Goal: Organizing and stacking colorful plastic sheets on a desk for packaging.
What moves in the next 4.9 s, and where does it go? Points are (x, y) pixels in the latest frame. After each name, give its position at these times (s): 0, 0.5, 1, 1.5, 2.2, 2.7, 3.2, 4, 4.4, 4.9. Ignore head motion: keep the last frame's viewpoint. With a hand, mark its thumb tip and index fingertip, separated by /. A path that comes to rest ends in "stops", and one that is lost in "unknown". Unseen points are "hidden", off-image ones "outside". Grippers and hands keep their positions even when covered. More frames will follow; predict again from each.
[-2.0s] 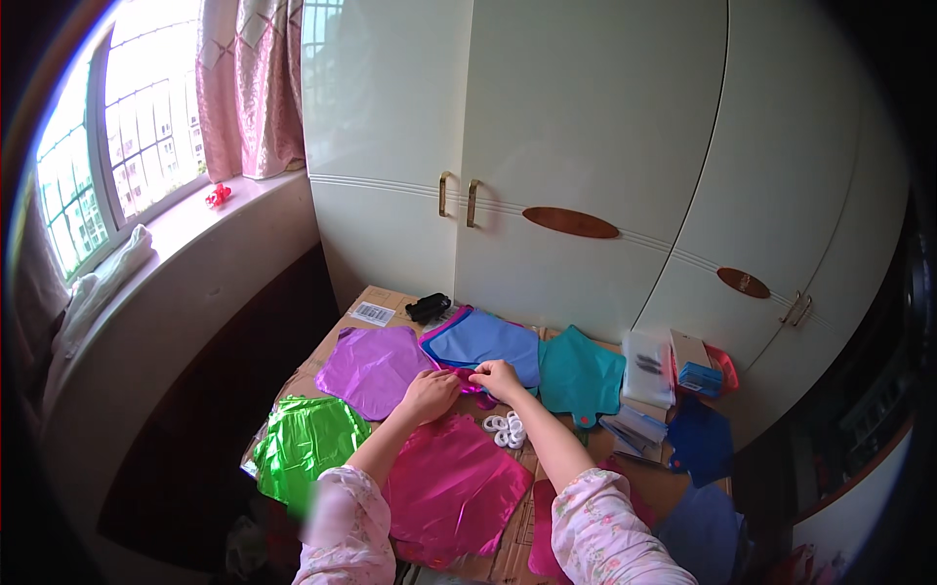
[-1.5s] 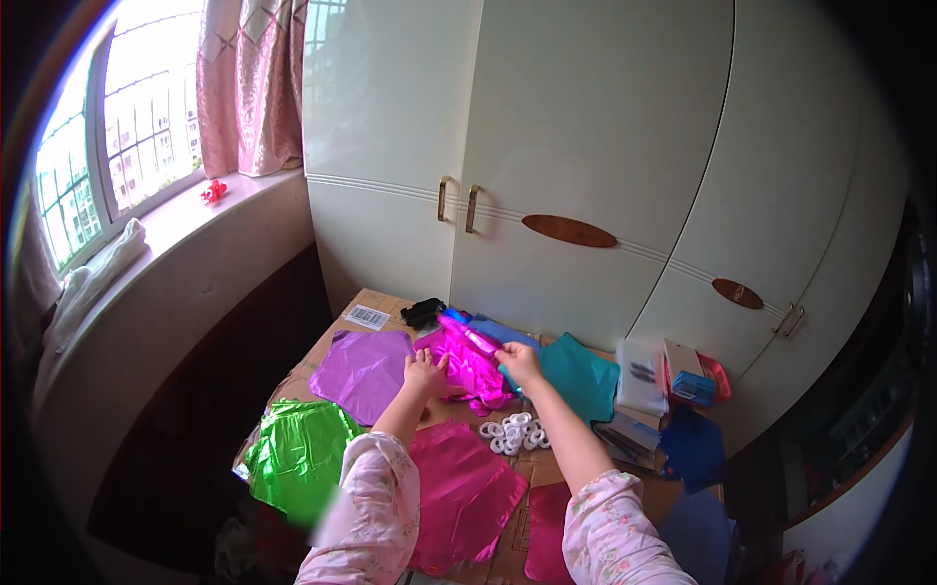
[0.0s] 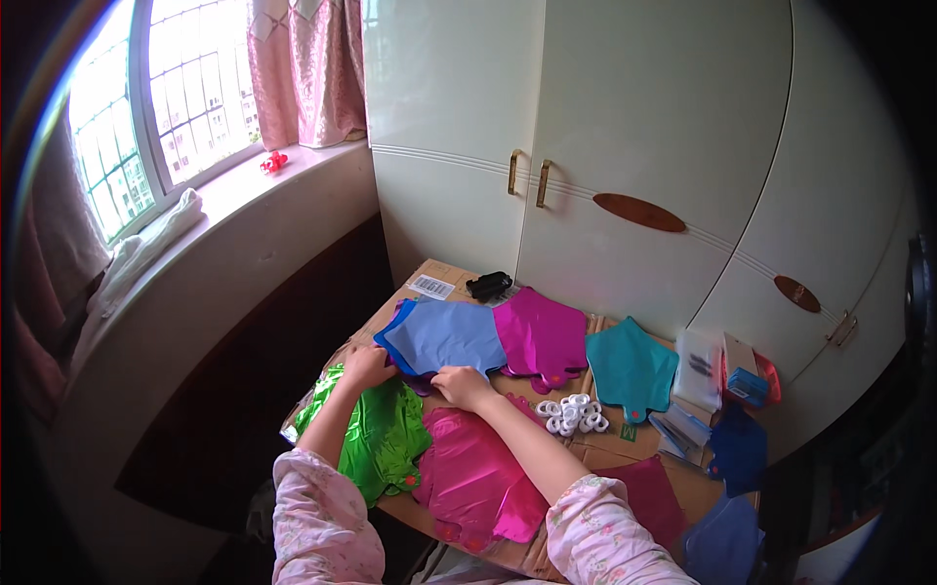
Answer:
stack of foil balloon sheets with light blue top: (442, 338) (440, 337) (442, 335) (442, 334) (461, 297) (424, 276) (401, 349) (362, 424) stops
purple foil balloon sheet: hidden (392, 358) (405, 370) (399, 357) (454, 304) (421, 260) hidden hidden hidden hidden
green foil balloon sheet: (373, 431) (373, 431) (373, 431) (373, 431) (373, 431) (373, 431) (373, 431) hidden hidden (362, 495)
left hand: (396, 373)/(385, 362) (415, 389)/(422, 378) (398, 374)/(396, 367) (413, 378)/(406, 375) (413, 375)/(369, 347) (391, 385)/(369, 347) (406, 411)/(398, 382) (337, 450)/(335, 426) (329, 462)/(323, 440) (348, 488)/(347, 484)
right hand: (437, 387)/(438, 385) (438, 377)/(438, 373) (436, 378)/(438, 373) (435, 380)/(440, 373) (495, 316)/(496, 319) (448, 328)/(443, 318) (410, 390)/(399, 383) (368, 492)/(374, 491) (371, 487)/(374, 483) (367, 480)/(369, 471)

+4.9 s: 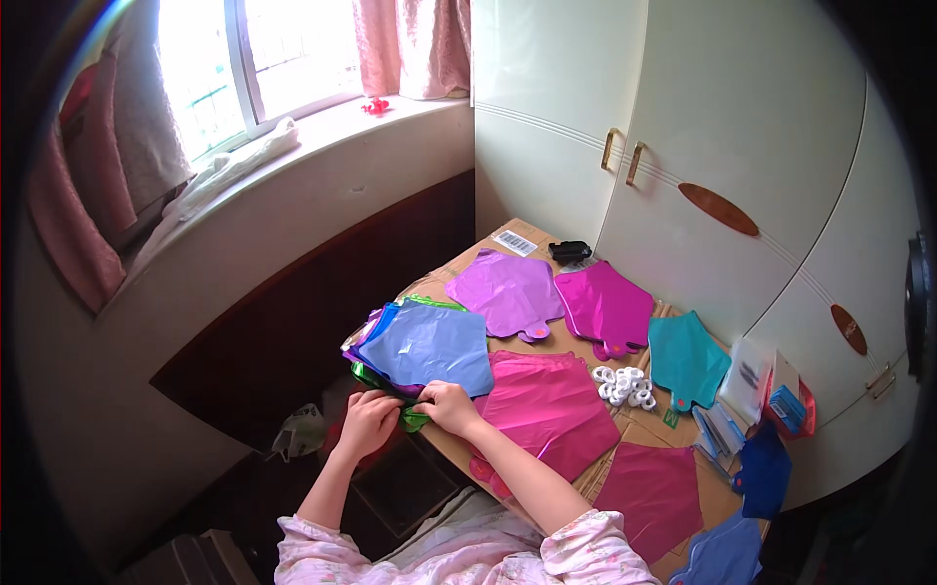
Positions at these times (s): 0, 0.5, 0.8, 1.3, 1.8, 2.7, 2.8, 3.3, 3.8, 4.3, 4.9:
stack of foil balloon sheets with light blue top: (426, 350) (443, 314) (597, 268) (717, 444) (635, 506) (643, 502) (634, 501) (618, 516) (612, 523) stops
green foil balloon sheet: (410, 414) (442, 315) (593, 264) hidden hidden hidden hidden hidden hidden hidden hidden
right hand: (416, 407)/(420, 399) (474, 322)/(476, 324) (639, 249)/(643, 254) (633, 524)/(639, 527) (587, 570)/(626, 533) (680, 517)/(691, 502) (683, 494)/(700, 478) (661, 495)/(679, 477) (669, 473)/(682, 459) (674, 459)/(671, 471) (667, 455)/(671, 464)

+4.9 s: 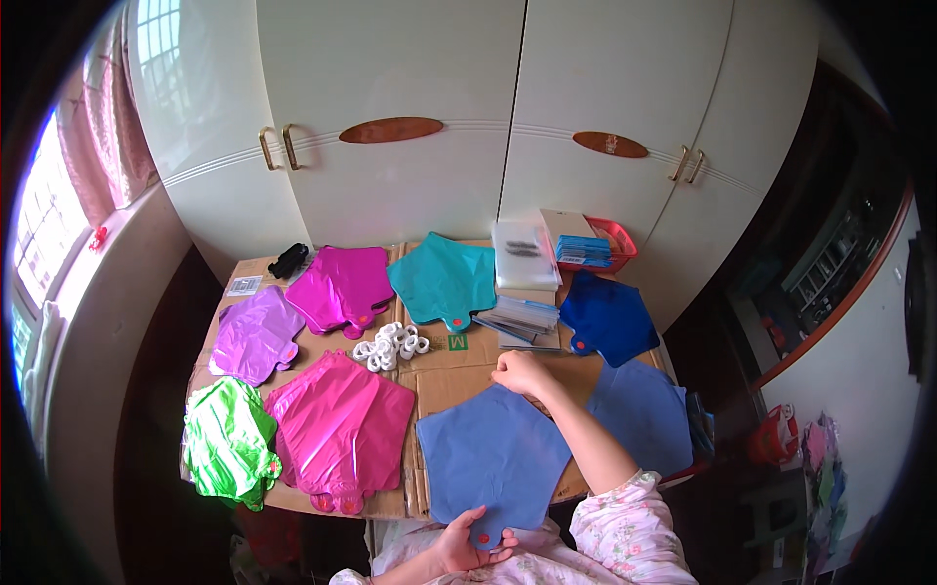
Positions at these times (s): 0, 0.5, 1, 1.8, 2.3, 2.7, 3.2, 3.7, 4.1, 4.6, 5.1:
stack of foil balloon sheets with light blue top: (493, 461) (490, 458) (484, 453) (488, 448) (491, 450) (501, 449) (503, 448) (505, 447) (505, 447) (505, 447) (500, 433)
pink foil balloon sheet: hidden hidden hidden hidden hidden (464, 419) (472, 428) (480, 454) (482, 454) (482, 454) (479, 442)
left hand: (481, 506)/(503, 519) (482, 501)/(505, 519) (489, 502)/(502, 521) (485, 506)/(505, 514) (441, 449)/(425, 443) (469, 455)/(457, 459) (482, 454)/(475, 452) (467, 464)/(473, 437) (469, 475)/(472, 422) (469, 476)/(473, 423) (467, 461)/(467, 407)
right hand: (488, 373)/(502, 376) (485, 371)/(498, 378) (477, 379)/(488, 362) (471, 445)/(470, 417) (471, 447)/(465, 417) (471, 452)/(465, 419) (481, 438)/(475, 415) (488, 427)/(493, 424) (492, 426)/(495, 421) (491, 425)/(497, 417) (480, 447)/(481, 424)

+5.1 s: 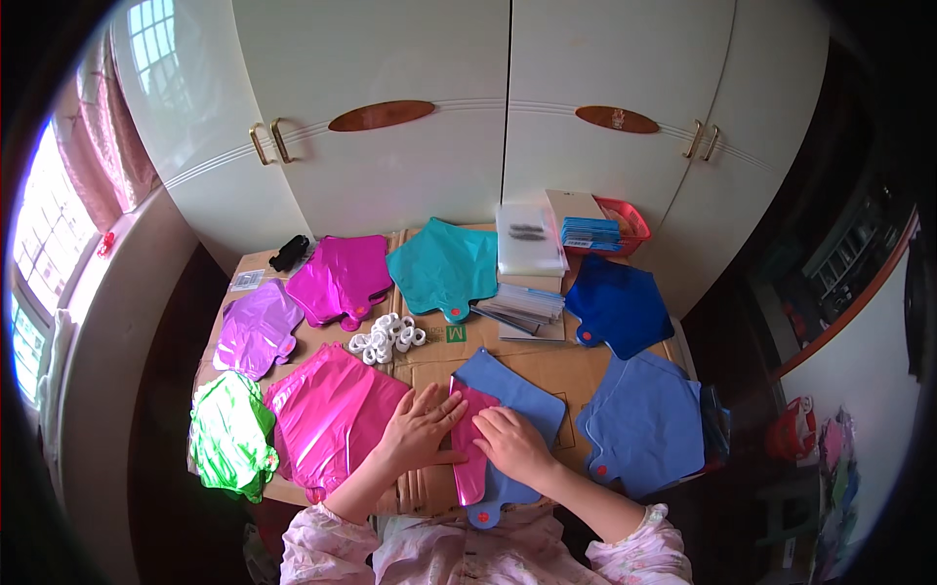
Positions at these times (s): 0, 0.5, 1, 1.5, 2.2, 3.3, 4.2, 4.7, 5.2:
left hand: (464, 458)/(465, 401) (451, 411)/(454, 375) (454, 434)/(454, 375) (454, 460)/(458, 378) (446, 412)/(458, 377) (460, 422)/(457, 377) (464, 427)/(458, 375) (466, 461)/(486, 403) (474, 470)/(486, 403)
right hand: (478, 444)/(479, 420) (476, 433)/(476, 412) (470, 456)/(476, 410) (466, 480)/(479, 410) (464, 481)/(456, 423) (469, 487)/(458, 462) (474, 514)/(457, 495) (480, 507)/(461, 488) (507, 386)/(525, 367)

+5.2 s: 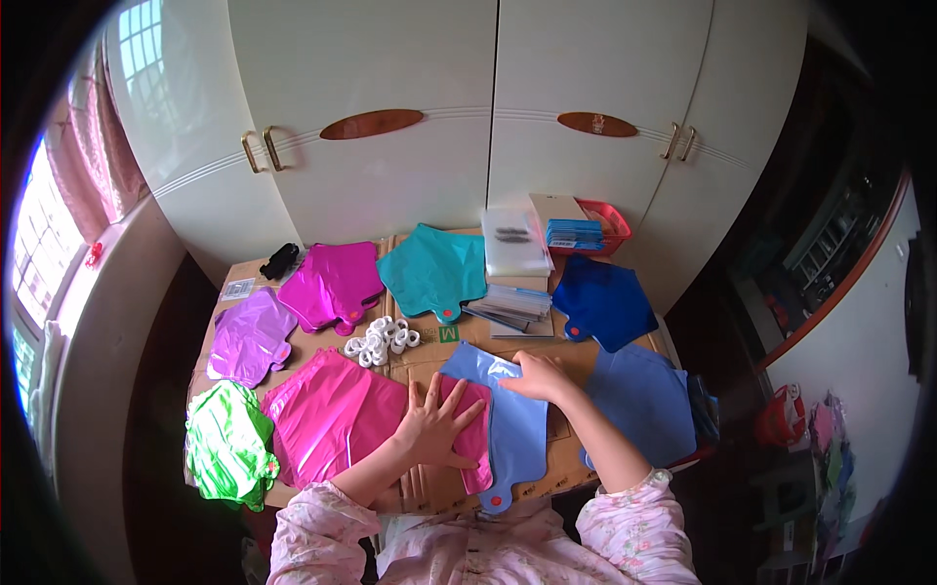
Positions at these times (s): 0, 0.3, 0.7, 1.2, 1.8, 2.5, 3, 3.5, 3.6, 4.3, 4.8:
left hand: (474, 465)/(482, 399) (477, 465)/(481, 399) (478, 465)/(482, 401) (480, 463)/(482, 402) (467, 396)/(456, 398) (465, 398)/(453, 393) stops
right hand: (501, 382)/(517, 363) (510, 379)/(518, 364) (528, 408)/(547, 379) (490, 448)/(498, 411) (486, 450)/(484, 422) (482, 451)/(481, 426) (482, 462)/(493, 431) (516, 444)/(510, 423) (514, 448)/(509, 425) (512, 458)/(507, 431) (507, 460)/(499, 432)

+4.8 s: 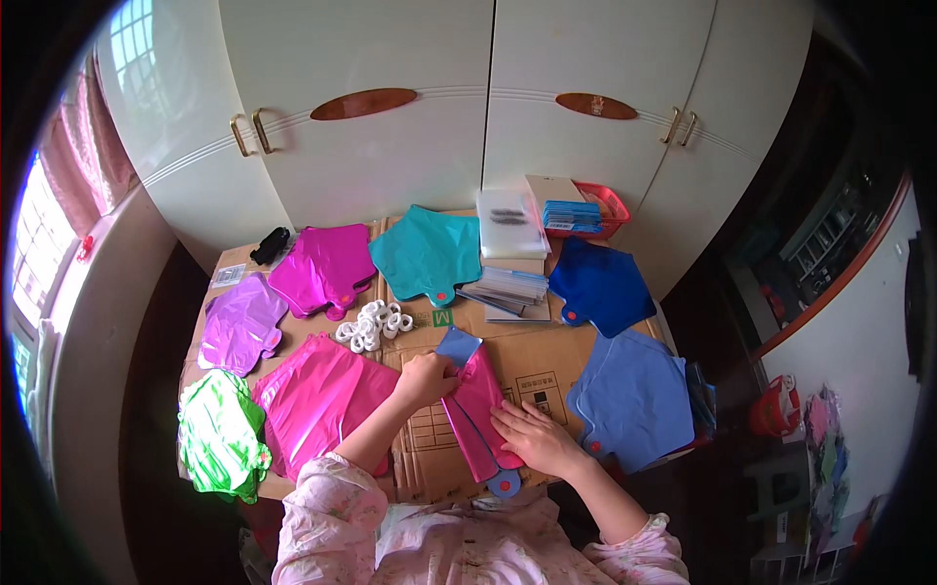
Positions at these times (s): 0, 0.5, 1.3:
left hand: (455, 383)/(445, 378) (487, 415)/(499, 393) (461, 377)/(443, 363)

